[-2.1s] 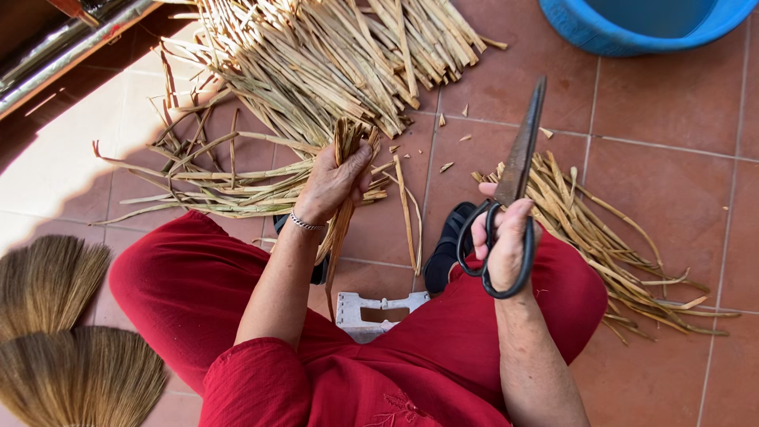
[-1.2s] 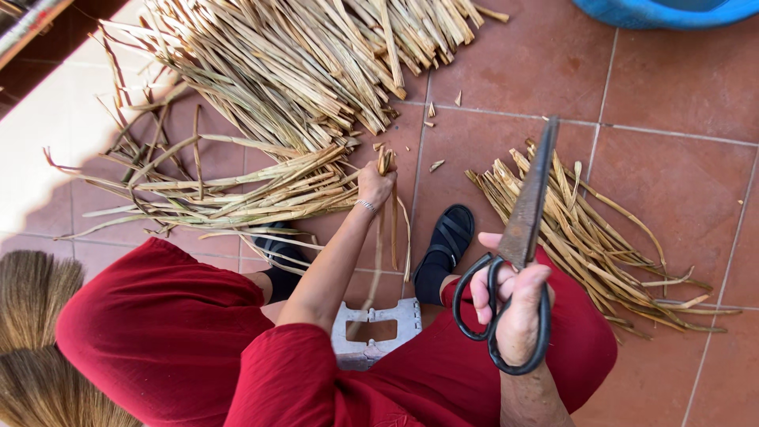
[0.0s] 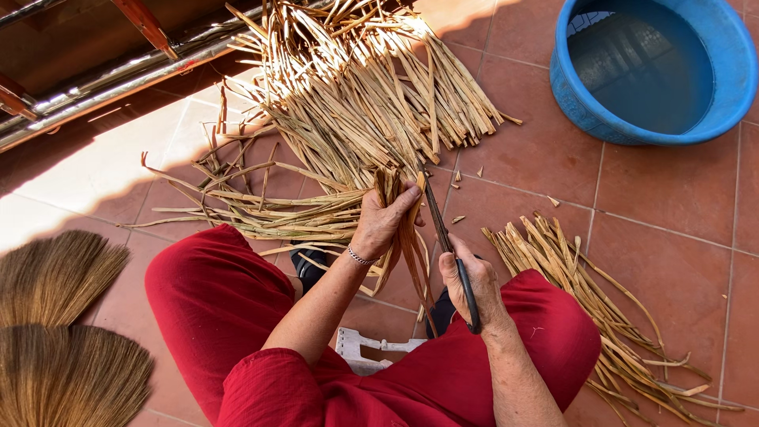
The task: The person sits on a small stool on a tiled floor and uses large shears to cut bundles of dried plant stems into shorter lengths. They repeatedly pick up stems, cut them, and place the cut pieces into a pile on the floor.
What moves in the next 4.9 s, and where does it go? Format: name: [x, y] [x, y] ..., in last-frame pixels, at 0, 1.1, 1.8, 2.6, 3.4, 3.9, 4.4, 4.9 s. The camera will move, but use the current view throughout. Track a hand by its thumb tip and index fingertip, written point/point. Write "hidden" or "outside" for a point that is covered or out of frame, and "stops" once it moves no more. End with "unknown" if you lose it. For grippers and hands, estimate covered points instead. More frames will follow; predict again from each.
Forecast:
large black-handled shears: [448, 247] [498, 220] [489, 221] [469, 258] [479, 267] [476, 264] [528, 252] [527, 243]
thick bundle of dried stems: [397, 216] [324, 184] [343, 187] [414, 219] [430, 226] [427, 228] [302, 148] [302, 200]
left hand: [414, 190]/[417, 190] [366, 177]/[364, 175] [388, 167]/[388, 159] [444, 187]/[444, 186] [463, 199]/[459, 209] [458, 208]/[451, 218] [317, 102]/[310, 97] [354, 187]/[352, 188]
right hand: [445, 253]/[446, 233] [516, 229]/[481, 219] [507, 230]/[475, 221] [465, 267]/[461, 234] [474, 279]/[473, 251] [472, 275]/[469, 248] [555, 263]/[502, 243] [558, 255]/[502, 239]

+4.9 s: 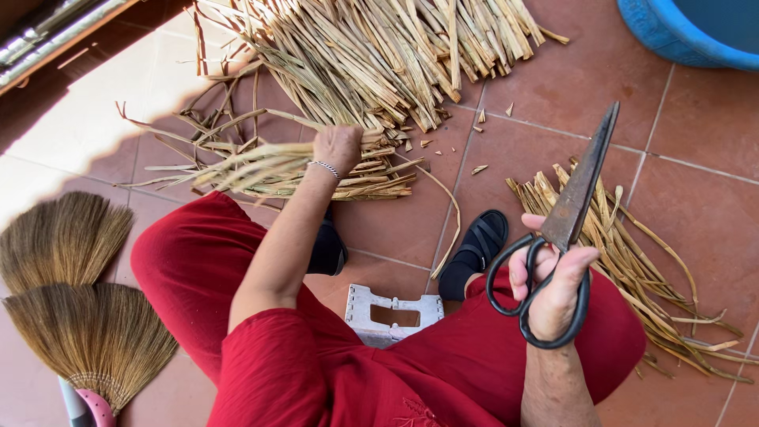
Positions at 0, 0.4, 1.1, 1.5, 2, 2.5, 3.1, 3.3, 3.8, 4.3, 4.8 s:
large black-handled shears: [560, 231] [554, 205] [464, 242] [463, 246] [487, 230] [511, 220] [522, 207] [504, 204] [456, 236] [459, 243] [458, 250]
thick bundle of dried stems: [296, 160] [329, 159] [394, 194] [402, 196] [372, 182] [269, 148] [300, 165] [302, 168] [390, 191] [395, 200] [394, 197]
left hand: [354, 142]/[352, 144] [378, 151]/[380, 146] [428, 167]/[430, 162] [435, 177]/[436, 171] [400, 145]/[398, 144] [333, 130]/[332, 130] [340, 144]/[341, 137] [347, 141]/[343, 131] [423, 158]/[421, 166] [426, 166]/[430, 169] [425, 166]/[429, 169]
right hand: [601, 256]/[527, 219] [590, 221]/[524, 203] [463, 249]/[451, 218] [462, 258]/[454, 221] [486, 242]/[469, 220] [530, 236]/[491, 211] [545, 223]/[501, 206] [519, 222]/[487, 201] [453, 247]/[454, 216] [453, 253]/[461, 223] [455, 260]/[450, 237]

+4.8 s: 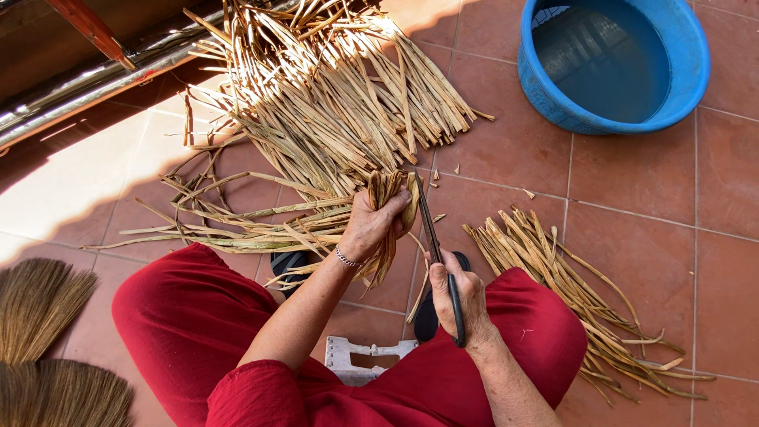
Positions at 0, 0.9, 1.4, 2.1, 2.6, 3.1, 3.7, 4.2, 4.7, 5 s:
large black-handled shears: [438, 259] [480, 233] [487, 227] [449, 238] [435, 258] [433, 258] [451, 252] [640, 316] [713, 423] [697, 423]
thick bundle of dried stems: [382, 221] [295, 161] [300, 187] [352, 137] [378, 213] [381, 215] [550, 179] [626, 118] outside [612, 254]
left hand: [406, 194]/[409, 197] [300, 145]/[290, 137] [338, 199]/[338, 197] [369, 166]/[365, 163] [406, 196]/[408, 193] [411, 198]/[412, 195] [403, 169]/[397, 163] [613, 131]/[586, 127] [620, 131]/[619, 134] [494, 215]/[494, 219]
right hand: [436, 264]/[430, 251] [502, 240]/[460, 231] [509, 232]/[467, 228] [447, 238]/[439, 234] [434, 261]/[427, 243] [431, 266]/[424, 254] [461, 254]/[435, 255] [668, 352]/[613, 291] outside/[696, 388] outside/[717, 396]

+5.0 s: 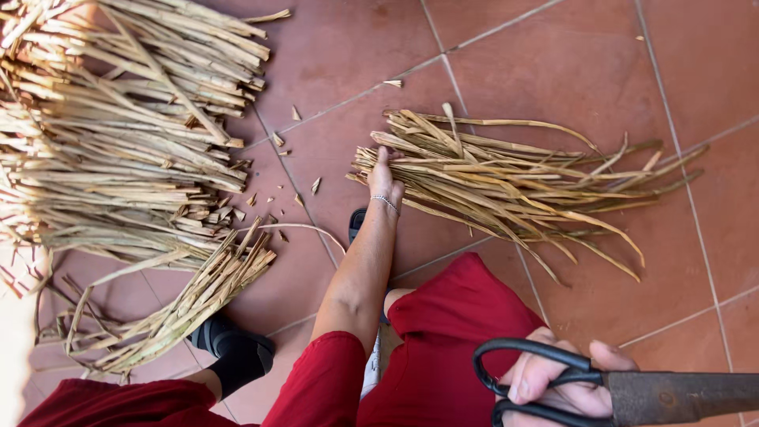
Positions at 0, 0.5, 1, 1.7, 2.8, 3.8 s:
large black-handled shears: [623, 395] [540, 274] [425, 268] [306, 334] [329, 313] [342, 286]
thick bundle of dried stems: [486, 184] [425, 187] hidden hidden hidden hidden
thin bundle of dried stems: hidden hidden [163, 245] [229, 306] [189, 335] [156, 258]
left hand: [382, 139]/[388, 138] [368, 191]/[364, 187] [242, 229]/[238, 222] [227, 289]/[237, 281] [150, 306]/[157, 296] [215, 232]/[218, 228]
right hand: outside/[647, 329] [603, 331]/[526, 255] [448, 317]/[411, 252] [299, 358]/[298, 311] [326, 329]/[320, 305] [347, 314]/[341, 272]

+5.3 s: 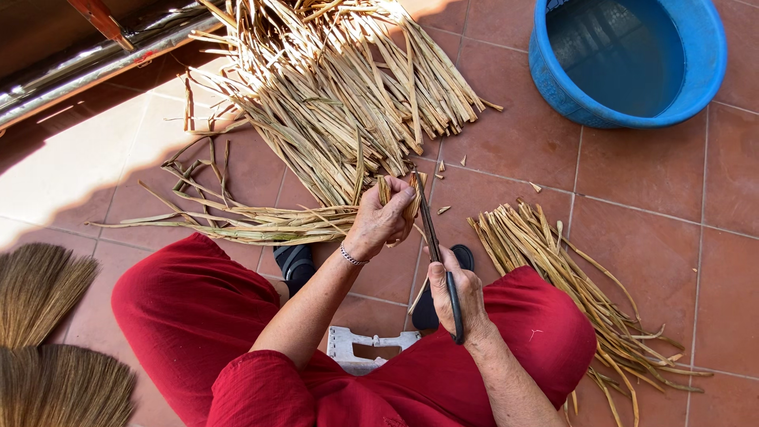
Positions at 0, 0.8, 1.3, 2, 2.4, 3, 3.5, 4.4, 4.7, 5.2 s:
large black-handled shears: [438, 259] [472, 242] [489, 237] [478, 234] [462, 245] [449, 258] [446, 256] [449, 251] [483, 246] [486, 239]
thin bundle of dried stems: [391, 204] [329, 175] [313, 167] [362, 168] [381, 217] [406, 210] [409, 214] [411, 220] [365, 202] [221, 164]
left hand: [408, 188]/[407, 197] [309, 133]/[323, 144] [363, 177]/[356, 175] [370, 167]/[376, 165] [391, 211]/[404, 210] [423, 187]/[419, 187] [421, 186]/[420, 191] [431, 197]/[426, 207] [361, 147]/[369, 160] [324, 145]/[300, 153]
right hand: [435, 263]/[431, 245] [484, 246]/[455, 239] [508, 245]/[471, 236] [492, 236]/[459, 233] [470, 250]/[449, 238] [441, 268]/[446, 245] [443, 264]/[441, 244] [455, 259]/[437, 248] [496, 250]/[464, 240] [504, 250]/[469, 236]

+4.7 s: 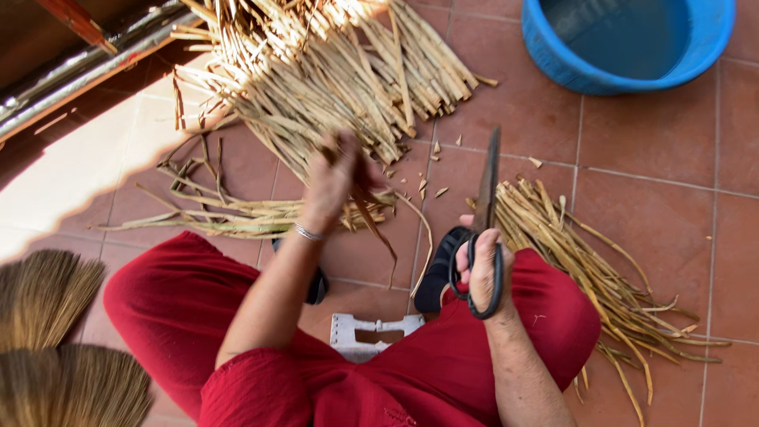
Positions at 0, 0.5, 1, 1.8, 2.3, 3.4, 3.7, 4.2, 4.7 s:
large black-handled shears: [483, 228] [485, 221] [482, 203] [424, 242] [424, 246] [462, 211] [454, 202] [477, 197] [486, 196]
thin bundle of dried stems: [358, 192] [212, 166] [294, 203] [355, 202] [359, 205] [370, 235] [377, 239] [399, 227] [382, 231]
left hand: [349, 137]/[359, 149] [315, 138]/[291, 148] [340, 193]/[344, 186] [369, 177]/[368, 181] [377, 185]/[375, 191] [395, 223]/[396, 217] [403, 231]/[397, 222] [420, 227]/[409, 210] [408, 222]/[408, 206]
right hand: [495, 231]/[464, 223] [503, 230]/[468, 219] [499, 213]/[468, 206] [425, 249]/[416, 226] [422, 257]/[415, 228] [435, 227]/[439, 207] [417, 224]/[435, 190] [431, 210]/[458, 184] [438, 217]/[460, 179]

